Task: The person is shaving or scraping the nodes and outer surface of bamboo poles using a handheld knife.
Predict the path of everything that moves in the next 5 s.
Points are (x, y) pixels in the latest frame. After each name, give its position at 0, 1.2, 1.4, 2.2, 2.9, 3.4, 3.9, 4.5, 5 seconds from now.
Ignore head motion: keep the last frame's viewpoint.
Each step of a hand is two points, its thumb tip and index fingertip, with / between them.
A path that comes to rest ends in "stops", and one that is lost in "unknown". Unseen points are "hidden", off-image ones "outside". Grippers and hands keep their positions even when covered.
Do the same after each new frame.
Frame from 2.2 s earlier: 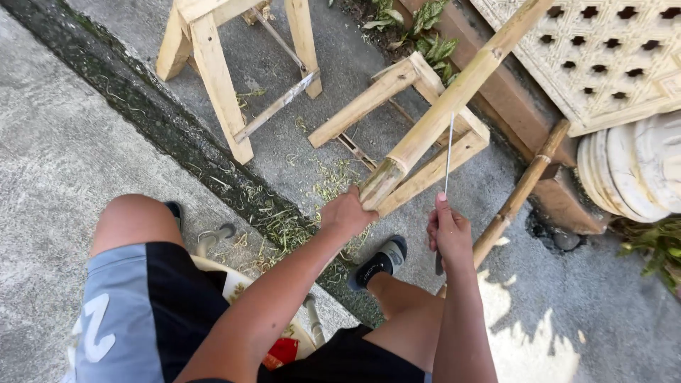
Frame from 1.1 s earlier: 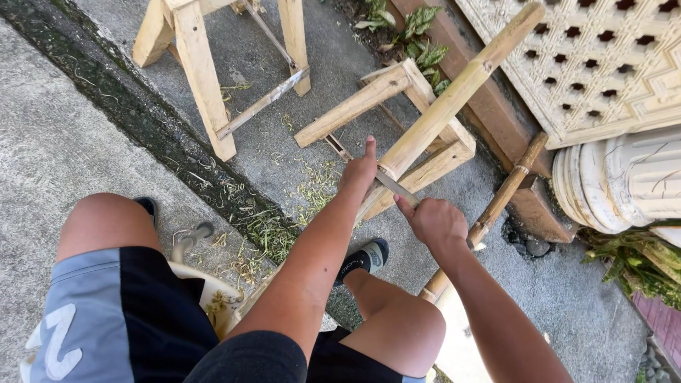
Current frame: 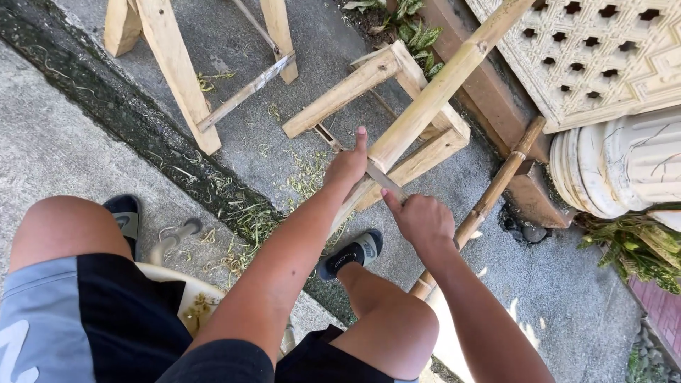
knife with dark wooden handle: (387, 183) (388, 183) (387, 179) (386, 177) (383, 182) (380, 186) (385, 179) (392, 176) (436, 175)
left hand: (363, 130)/(356, 162) (368, 134)/(361, 174) (368, 122)/(362, 159) (364, 122)/(359, 147) (366, 129)/(361, 168) (365, 132)/(356, 171) (385, 124)/(370, 160) (374, 163)/(361, 179) (380, 166)/(369, 180)
right hand: (383, 193)/(412, 229) (385, 193)/(410, 230) (384, 186)/(404, 218) (380, 183)/(406, 218) (381, 190)/(401, 226) (377, 193)/(399, 228) (381, 185)/(384, 212) (387, 184)/(411, 216) (444, 172)/(422, 199)

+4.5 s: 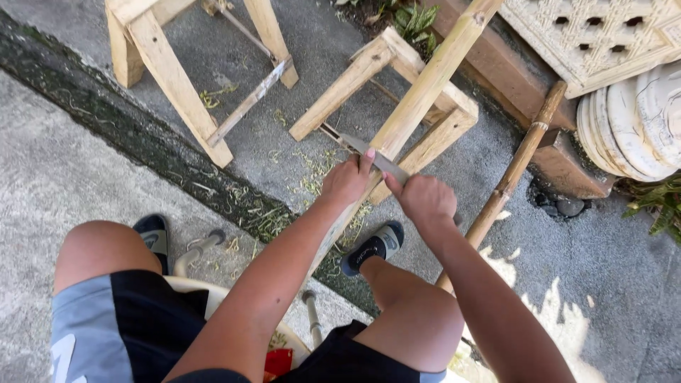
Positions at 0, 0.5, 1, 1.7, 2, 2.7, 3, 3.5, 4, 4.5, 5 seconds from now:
knife with dark wooden handle: (389, 167) (433, 160) (429, 192) (438, 188) (442, 187) (438, 187) (436, 186) (440, 187) (439, 187) (439, 188) (435, 193)
pale scraped bamboo pole: (393, 134) (397, 145) (407, 143) (401, 147) stops
left hand: (371, 156)/(363, 174) (377, 159)/(370, 175) (395, 179)/(388, 160) (391, 166)/(378, 153) (385, 159)/(381, 160) (384, 167)/(372, 154) (379, 173)/(372, 154) (383, 158)/(379, 160) (383, 163)/(372, 158) (382, 158)/(374, 159) (383, 160)/(379, 162)
right hand: (384, 176)/(415, 205) (442, 156)/(422, 187) (424, 184)/(416, 198) (438, 179)/(425, 193) stops

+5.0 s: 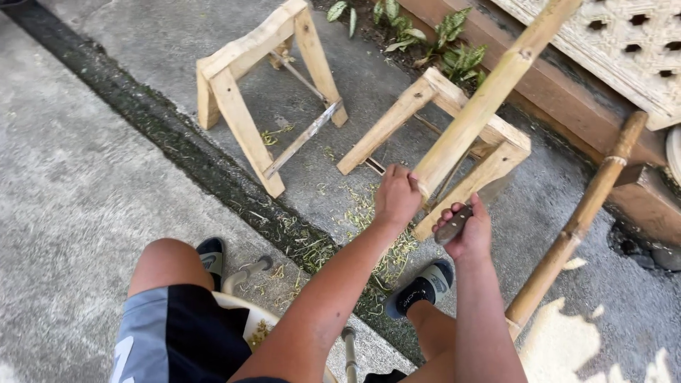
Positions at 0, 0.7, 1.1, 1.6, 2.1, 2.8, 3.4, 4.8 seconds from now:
knife with dark wooden handle: (470, 211) (447, 203) (423, 201) (416, 170) (424, 168) (439, 169) (434, 166) (439, 160)
left hand: (414, 177)/(411, 180) (426, 218)/(413, 201) (388, 226)/(381, 210) (423, 194)/(391, 161) (446, 184)/(420, 173) (456, 185)/(440, 180) (452, 185)/(430, 175) (462, 190)/(459, 171)
right hand: (478, 196)/(460, 209) (447, 199)/(427, 206) (424, 203)/(397, 233) (459, 179)/(449, 198) (450, 182)/(432, 194) (453, 190)/(431, 201) (451, 186)/(429, 195) (439, 182)/(419, 189)

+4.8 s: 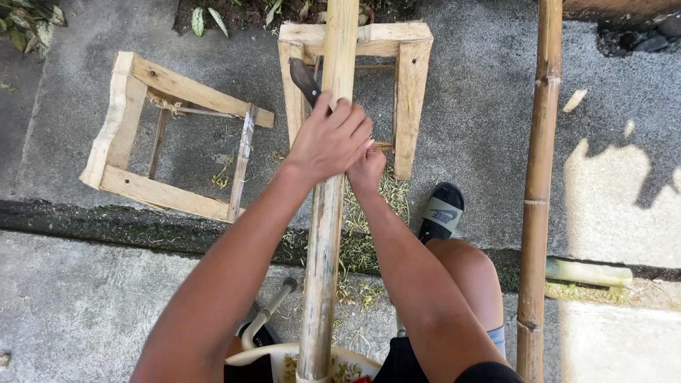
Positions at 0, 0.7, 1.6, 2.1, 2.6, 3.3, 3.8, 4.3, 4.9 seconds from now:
knife with dark wooden handle: (335, 126) (335, 137) (336, 140) (333, 156) (335, 143) (330, 142) (328, 144) (332, 166) (332, 156)
left hand: (365, 143)/(351, 127) (329, 72)/(322, 107) (324, 80)/(316, 113) (320, 101)/(313, 131) (326, 81)/(317, 113) (315, 85)/(309, 114) (311, 90)/(305, 119) (322, 111)/(317, 134) (320, 102)/(317, 129)
right hand: (362, 139)/(352, 158) (364, 139)/(357, 163) (364, 141)/(362, 155) (361, 153)/(356, 175) (366, 141)/(361, 165) (362, 138)/(359, 161) (359, 143)/(358, 159) (359, 156)/(357, 178) (363, 149)/(360, 171)

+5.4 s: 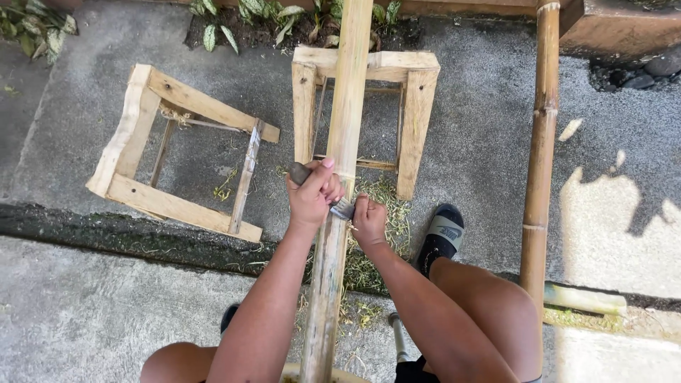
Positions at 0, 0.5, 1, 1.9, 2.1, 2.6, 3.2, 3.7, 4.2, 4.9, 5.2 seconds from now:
knife with dark wooden handle: (333, 204) (326, 239) (320, 278) (323, 328) (323, 331) (318, 364) (400, 350) (420, 266) (409, 232) (409, 244) (387, 280)
pale scraped bamboo pole: (342, 154) (342, 154) (342, 154) (342, 154) (342, 154) (342, 154) (342, 154) (342, 154) (353, 145) (361, 153) (362, 141)
left hand: (328, 163)/(321, 189) (314, 202)/(309, 228) (305, 247)/(301, 273) (313, 319)/(316, 343) (311, 323)/(315, 348) (303, 354)/(310, 378) outside (379, 339)/(350, 305) (349, 334)/(316, 290) (357, 347)/(342, 309) (373, 364)/(317, 307)
right hand: (363, 194)/(359, 217) (356, 224)/(354, 244) (348, 254)/(348, 275) (350, 292)/(345, 306) (351, 288)/(346, 298) (354, 303)/(329, 306) (441, 306)/(424, 329) (416, 255)/(398, 263) (398, 242)/(399, 255) (403, 237)/(394, 248) (390, 265)/(380, 283)

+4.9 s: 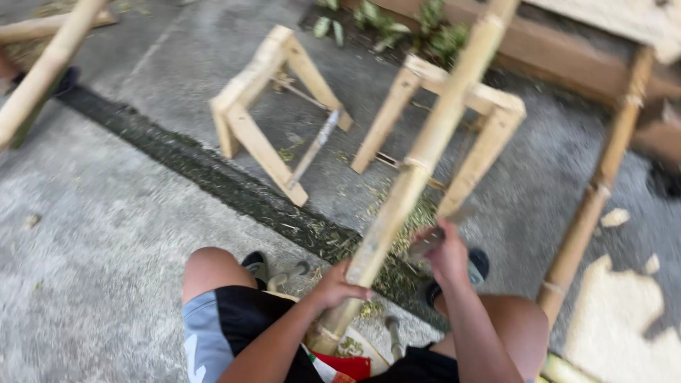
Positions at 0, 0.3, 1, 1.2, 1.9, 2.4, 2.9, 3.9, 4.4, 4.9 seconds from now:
knife with dark wooden handle: (447, 229) (421, 246) (319, 253) (302, 252) (394, 193) (419, 156) (424, 149) (424, 144) (424, 148) (419, 149)
pale scraped bamboo pole: (426, 148) (433, 136) (457, 139) stops
left hand: (371, 294)/(364, 264) (395, 298)/(365, 237) (299, 239)/(300, 237) (282, 233)/(285, 232) (417, 176)/(399, 185) (435, 134)/(408, 156) (448, 138)/(417, 155) (448, 133)/(416, 151) (448, 138)/(416, 154) (443, 141)/(409, 156)
right hand: (444, 221)/(432, 228) (430, 234)/(414, 247) (361, 257)/(372, 282) (351, 247)/(368, 251) (433, 188)/(440, 208) (463, 149)/(460, 176) (460, 144)/(458, 166) (463, 144)/(461, 167) (465, 145)/(461, 167) (460, 152)/(458, 172)

